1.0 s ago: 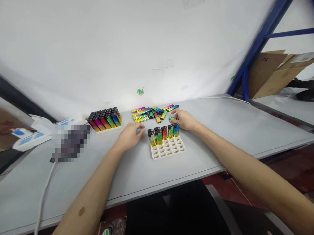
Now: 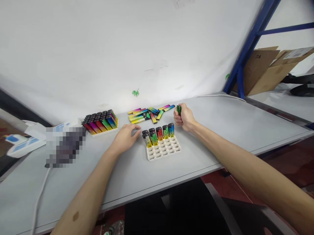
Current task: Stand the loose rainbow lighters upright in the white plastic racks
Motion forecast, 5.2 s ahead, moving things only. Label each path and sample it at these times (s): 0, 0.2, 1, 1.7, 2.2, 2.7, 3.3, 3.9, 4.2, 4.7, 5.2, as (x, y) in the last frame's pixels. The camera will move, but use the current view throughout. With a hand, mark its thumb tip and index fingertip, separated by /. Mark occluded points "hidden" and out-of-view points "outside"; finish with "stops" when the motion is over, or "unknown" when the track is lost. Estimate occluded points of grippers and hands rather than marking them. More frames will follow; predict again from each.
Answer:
green-gold lighter: (179, 110) (179, 111) (174, 110) (161, 138) stops
blue-gold lighter: (170, 108) (170, 108) (170, 108) (170, 108) (170, 108) (170, 108) (176, 112) (176, 109) (182, 106) (180, 108) (180, 109)
right hand: (177, 103)/(179, 112) (178, 100)/(179, 113) (172, 104)/(170, 109) (158, 145)/(160, 137) (158, 142)/(162, 131) (169, 112)/(170, 117) (172, 112)/(172, 113) (170, 111)/(173, 110) (181, 95)/(181, 109) (179, 97)/(181, 111) (177, 102)/(180, 111)

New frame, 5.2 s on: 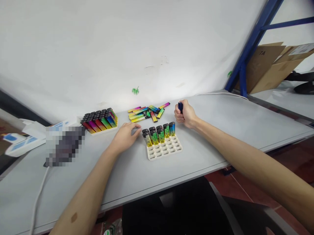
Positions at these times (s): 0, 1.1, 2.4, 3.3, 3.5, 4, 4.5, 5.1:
blue-gold lighter: (181, 108) (169, 133) (167, 134) stops
green-gold lighter: (160, 113) (160, 113) (175, 108) (178, 109) (178, 109) (176, 110) (180, 126) (174, 131)
right hand: (178, 100)/(181, 109) (170, 136)/(170, 129) (170, 110)/(171, 109) (175, 98)/(179, 111) (176, 103)/(179, 111) (172, 102)/(171, 109) (181, 122)/(179, 118) (179, 139)/(180, 133)

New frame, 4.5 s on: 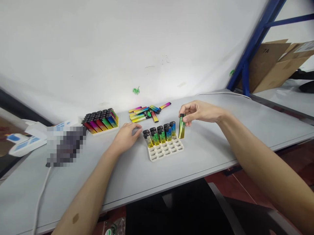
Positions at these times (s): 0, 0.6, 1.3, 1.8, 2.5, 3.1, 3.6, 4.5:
green-gold lighter: (182, 126) (175, 131) stops
pink-gold lighter: (165, 106) (165, 106) (166, 107) (177, 102) (177, 107) (176, 109) (177, 109) (152, 146)
right hand: (182, 122)/(181, 119) (180, 139)/(181, 133) (170, 109)/(168, 105) (176, 100)/(178, 99) (175, 100)/(178, 109) (173, 101)/(176, 110) (176, 99)/(173, 107) (151, 148)/(153, 144)

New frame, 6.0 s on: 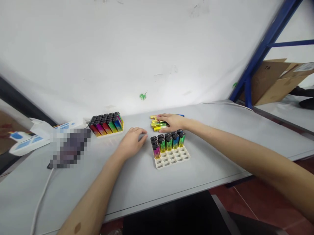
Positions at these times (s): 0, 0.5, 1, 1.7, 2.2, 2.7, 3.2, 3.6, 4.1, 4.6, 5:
pile of rainbow lighters: (162, 122) (176, 123) stops
blue-gold lighter: hidden hidden (193, 113) (198, 112) (197, 113) (192, 115) (190, 119) (164, 147) stops
red-gold lighter: hidden hidden (192, 128) (192, 128) (192, 128) (192, 128) (192, 128) (192, 128) (192, 128) (192, 129) (187, 118)
right hand: (160, 133)/(157, 119) (183, 122)/(181, 119) (191, 109)/(194, 110) (197, 105)/(199, 114) (196, 107)/(199, 115) (194, 109)/(189, 113) (193, 113)/(191, 107) (168, 151)/(164, 146) (165, 139)/(167, 141) (185, 123)/(190, 127) (187, 120)/(185, 118)

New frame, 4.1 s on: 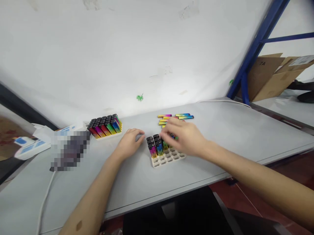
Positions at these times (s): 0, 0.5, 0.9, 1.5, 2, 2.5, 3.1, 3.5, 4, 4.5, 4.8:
red-gold lighter: (188, 127) (189, 128) (184, 117) (183, 112) (191, 111) (193, 110) (192, 112) (186, 113) (179, 127) (167, 144) (167, 145)
right hand: (159, 138)/(162, 141) (182, 122)/(187, 126) (184, 120)/(183, 117) (183, 114)/(179, 109) (191, 103)/(194, 116) (192, 104)/(194, 113) (190, 107)/(193, 113) (184, 107)/(181, 110) (181, 125)/(181, 121) (169, 146)/(167, 141) (167, 147)/(167, 145)

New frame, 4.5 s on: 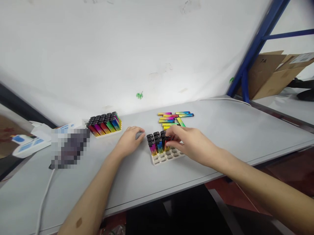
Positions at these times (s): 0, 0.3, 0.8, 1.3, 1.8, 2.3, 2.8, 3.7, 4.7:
green-gold lighter: (181, 122) (181, 122) (181, 122) (183, 122) (193, 111) (188, 114) (189, 114) (189, 114) (176, 140)
right hand: (169, 143)/(167, 138) (167, 144)/(168, 143) (177, 120)/(183, 123) (183, 129)/(191, 131) (187, 101)/(192, 104) (186, 100)/(181, 113) (185, 108)/(189, 118) (187, 106)/(189, 116) (177, 141)/(178, 135)

